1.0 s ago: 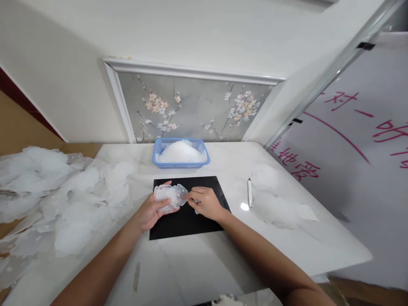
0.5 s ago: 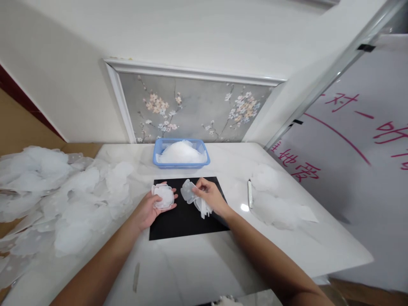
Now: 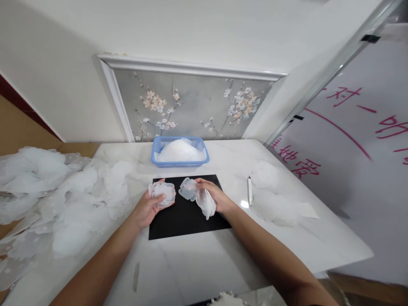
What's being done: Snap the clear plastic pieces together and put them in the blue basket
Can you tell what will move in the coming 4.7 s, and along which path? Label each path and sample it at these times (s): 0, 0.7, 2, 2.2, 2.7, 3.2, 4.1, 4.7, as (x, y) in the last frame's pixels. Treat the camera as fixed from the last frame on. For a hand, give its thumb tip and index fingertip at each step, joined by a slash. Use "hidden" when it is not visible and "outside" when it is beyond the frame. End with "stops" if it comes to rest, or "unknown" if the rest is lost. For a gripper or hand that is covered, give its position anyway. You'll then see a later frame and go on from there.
stack of clear plastic pieces: (163, 194) (168, 197) (164, 194) (164, 194) (165, 195) (168, 195) (166, 195) (167, 203)
bunch of translucent plastic pieces: (205, 202) (197, 213) (199, 201) (203, 201) (204, 203) (191, 211) (208, 206) (196, 209)
left hand: (167, 194)/(162, 178) (161, 186)/(168, 180) (165, 193)/(163, 177) (166, 193)/(163, 177) (152, 180)/(165, 178) (150, 181)/(169, 178) (166, 196)/(164, 179) (158, 191)/(163, 177)
right hand: (196, 185)/(195, 184) (181, 207)/(176, 197) (192, 188)/(191, 191) (194, 183)/(198, 184) (195, 181)/(194, 183) (183, 199)/(178, 198) (194, 184)/(201, 191) (185, 192)/(184, 194)

